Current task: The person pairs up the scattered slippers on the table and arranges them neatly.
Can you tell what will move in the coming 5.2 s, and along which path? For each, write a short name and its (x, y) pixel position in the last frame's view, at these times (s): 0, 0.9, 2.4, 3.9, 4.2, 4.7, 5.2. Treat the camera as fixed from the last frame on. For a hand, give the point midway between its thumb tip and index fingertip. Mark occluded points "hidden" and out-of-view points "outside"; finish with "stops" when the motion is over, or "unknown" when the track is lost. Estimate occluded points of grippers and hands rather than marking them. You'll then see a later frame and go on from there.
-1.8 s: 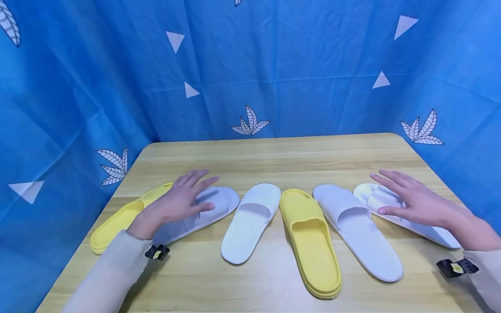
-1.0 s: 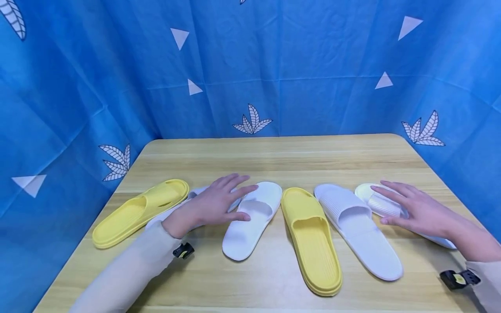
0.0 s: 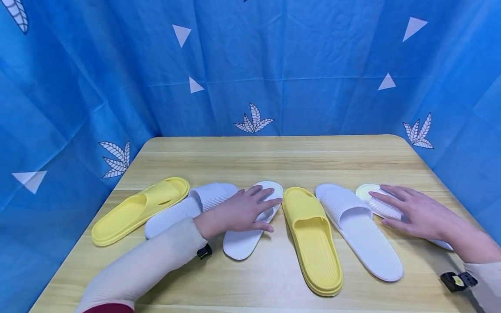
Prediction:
white slipper: (253, 219) hidden (257, 205) (272, 179) (275, 174) (280, 169) (284, 165)
white slipper: (402, 214) (402, 214) (395, 206) (356, 177) (349, 174) (341, 170) (340, 164)
right hand: (375, 209) (378, 208) (373, 199) (334, 166) (327, 163) (321, 159) (320, 153)

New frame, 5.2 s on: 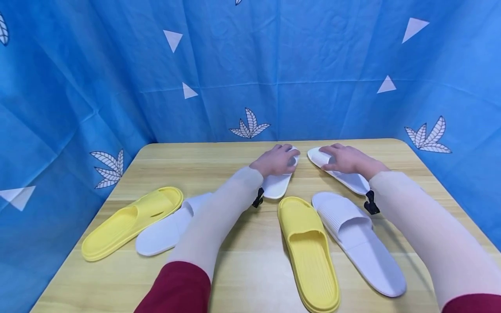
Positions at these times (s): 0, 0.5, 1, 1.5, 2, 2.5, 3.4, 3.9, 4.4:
white slipper: (281, 172) (288, 169) (296, 167) (298, 168) (301, 169) stops
left hand: (295, 160) (301, 156) (309, 154) (309, 153) (311, 153) (312, 154) (310, 155) (311, 156) (307, 160)
right hand: (319, 159) (316, 154) (317, 149) (321, 149) (323, 147) (327, 150) (328, 154) stops

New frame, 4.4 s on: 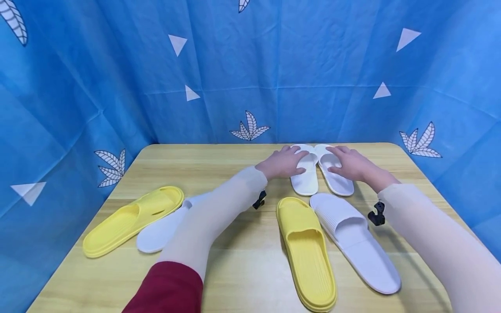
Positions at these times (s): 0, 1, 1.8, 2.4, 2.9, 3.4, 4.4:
lavender slipper: (174, 220) (174, 220) (174, 220) (174, 220) (174, 220) (174, 220) (190, 224)
left hand: (305, 162) (296, 177) (282, 186) (263, 195) (249, 206) (238, 213) (219, 218)
right hand: (326, 159) (325, 173) (325, 192) (328, 208) (330, 222) (329, 226) (327, 225)

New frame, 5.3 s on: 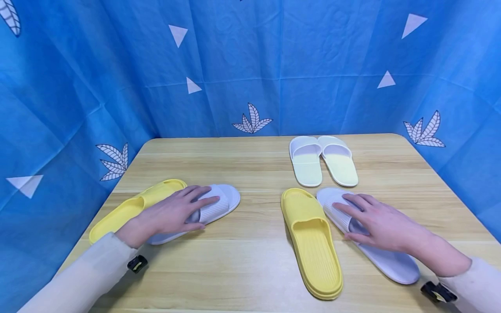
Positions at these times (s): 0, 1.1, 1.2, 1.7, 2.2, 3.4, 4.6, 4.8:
lavender slipper: (194, 214) (197, 212) (197, 212) (199, 212) (201, 209) (212, 200) (220, 190) (219, 188)
lavender slipper: (366, 233) (368, 232) (368, 232) (369, 230) (368, 226) (347, 207) (318, 184) (312, 181)
left hand: (208, 214) (208, 214) (209, 214) (211, 214) (215, 212) (226, 202) (234, 187) (235, 184)
right hand: (337, 221) (339, 221) (339, 220) (339, 219) (338, 215) (320, 196) (292, 176) (286, 173)

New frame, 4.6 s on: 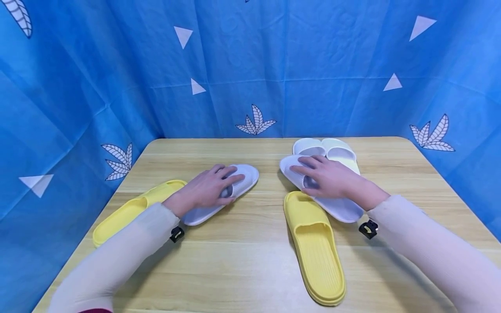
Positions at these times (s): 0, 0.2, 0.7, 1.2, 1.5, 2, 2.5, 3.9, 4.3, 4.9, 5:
lavender slipper: (221, 195) (222, 193) (223, 186) (225, 180) (226, 177) (231, 172) (237, 168) (242, 166) (246, 165) (251, 165) (251, 165)
lavender slipper: (321, 188) (315, 184) (302, 179) (291, 173) (288, 170) (283, 167) stops
left hand: (236, 189) (237, 186) (238, 176) (240, 169) (241, 165) (244, 159) (249, 154) (253, 151) (256, 149) stops
right hand: (295, 179) (289, 175) (277, 168) (267, 161) (265, 158) (261, 152) (261, 150) (264, 153) stops

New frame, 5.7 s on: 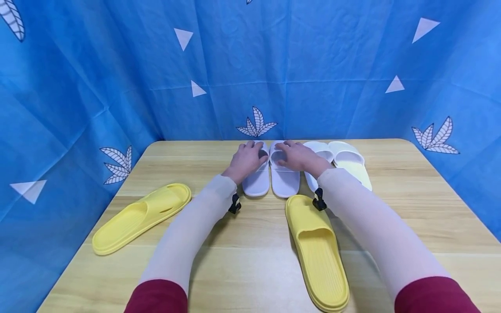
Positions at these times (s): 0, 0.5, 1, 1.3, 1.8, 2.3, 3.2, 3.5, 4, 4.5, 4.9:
left hand: (262, 150) (260, 151) (258, 154) (257, 157) (252, 164) (240, 172) (216, 187) (205, 193) unknown
right hand: (274, 154) (278, 154) (283, 159) (283, 162) (286, 172) (288, 185) (289, 210) (289, 216) (287, 220) (287, 226) (287, 236)

